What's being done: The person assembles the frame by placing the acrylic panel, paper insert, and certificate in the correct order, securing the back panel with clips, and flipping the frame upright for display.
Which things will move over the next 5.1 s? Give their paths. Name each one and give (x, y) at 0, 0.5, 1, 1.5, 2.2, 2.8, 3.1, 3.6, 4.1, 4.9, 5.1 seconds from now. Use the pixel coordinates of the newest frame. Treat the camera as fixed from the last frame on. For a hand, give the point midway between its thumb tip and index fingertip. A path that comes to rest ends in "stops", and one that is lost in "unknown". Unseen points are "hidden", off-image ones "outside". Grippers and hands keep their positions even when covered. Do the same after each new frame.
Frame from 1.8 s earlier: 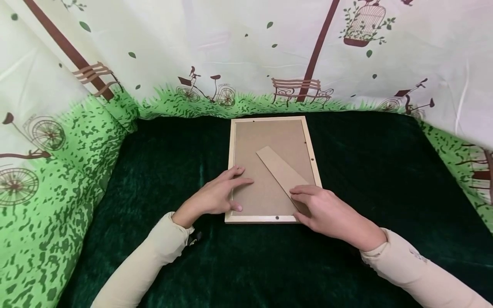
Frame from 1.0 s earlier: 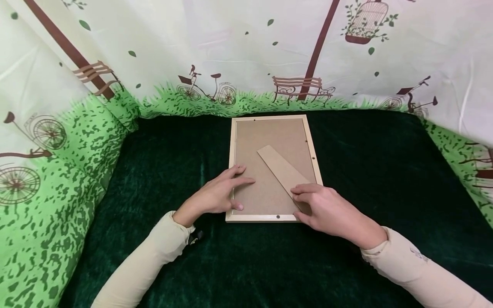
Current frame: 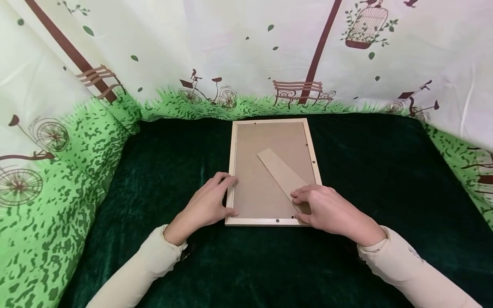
left hand: (242, 197) (238, 200) (237, 197) (237, 196) (237, 194) (233, 158) (236, 140) (240, 139) stops

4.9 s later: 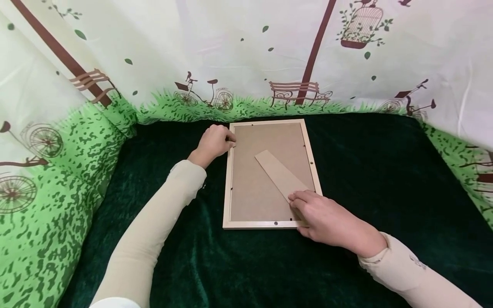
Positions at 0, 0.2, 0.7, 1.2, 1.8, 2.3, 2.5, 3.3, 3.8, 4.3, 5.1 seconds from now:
left hand: (239, 141) (238, 140) (249, 132) (254, 127) (256, 126) (256, 127) (256, 128) (242, 142) (234, 176) (234, 181) (234, 182)
right hand: (299, 218) (299, 219) (298, 219) (298, 220) (299, 219) (299, 220) (299, 221) (296, 219) (295, 212) (296, 201) (299, 194)

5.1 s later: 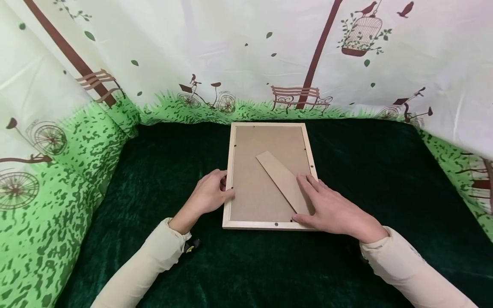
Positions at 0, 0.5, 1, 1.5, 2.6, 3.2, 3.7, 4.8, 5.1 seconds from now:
wooden picture frame: (271, 173) (275, 166) (281, 158) (281, 144) (280, 121) stops
left hand: (235, 184) (238, 169) (250, 176) (256, 160) (219, 120) (210, 122) (213, 114) (230, 115) (237, 116)
right hand: (299, 196) (301, 185) (308, 179) (307, 174) (298, 154) (352, 110) (358, 111) (360, 113) (357, 122)

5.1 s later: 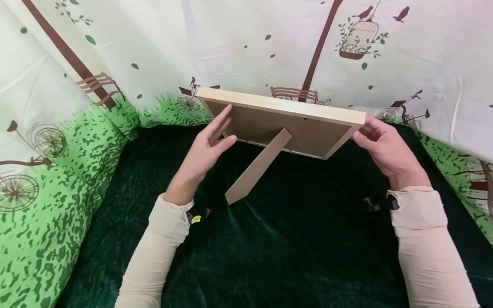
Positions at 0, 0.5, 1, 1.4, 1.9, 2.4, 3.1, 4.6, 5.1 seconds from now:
wooden picture frame: (280, 126) (279, 129) (278, 133) (276, 134) (274, 137) (271, 142) (264, 143) stops
left hand: (236, 118) (245, 117) (258, 108) (260, 103) (260, 101) (259, 102) (252, 99) (260, 172) (248, 171)
right hand: (355, 125) (352, 145) (347, 156) (337, 170) (323, 185) (308, 196) (281, 195) (284, 113) (285, 99)

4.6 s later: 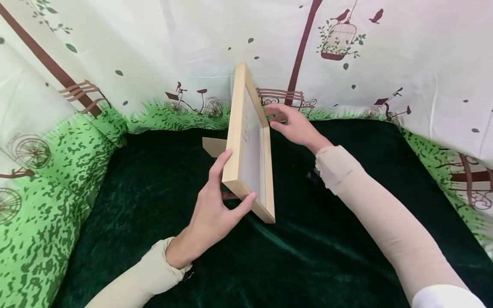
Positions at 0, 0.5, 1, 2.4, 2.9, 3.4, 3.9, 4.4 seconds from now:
wooden picture frame: (252, 144) (249, 146) (247, 145) (258, 134) (261, 135) (266, 140) stops
left hand: (245, 173) (233, 173) (211, 163) (196, 125) (190, 113) (192, 111) (196, 148) (195, 162)
right hand: (269, 115) (271, 101) (288, 98) (320, 105) (329, 114) (337, 129) (340, 138) (339, 142)

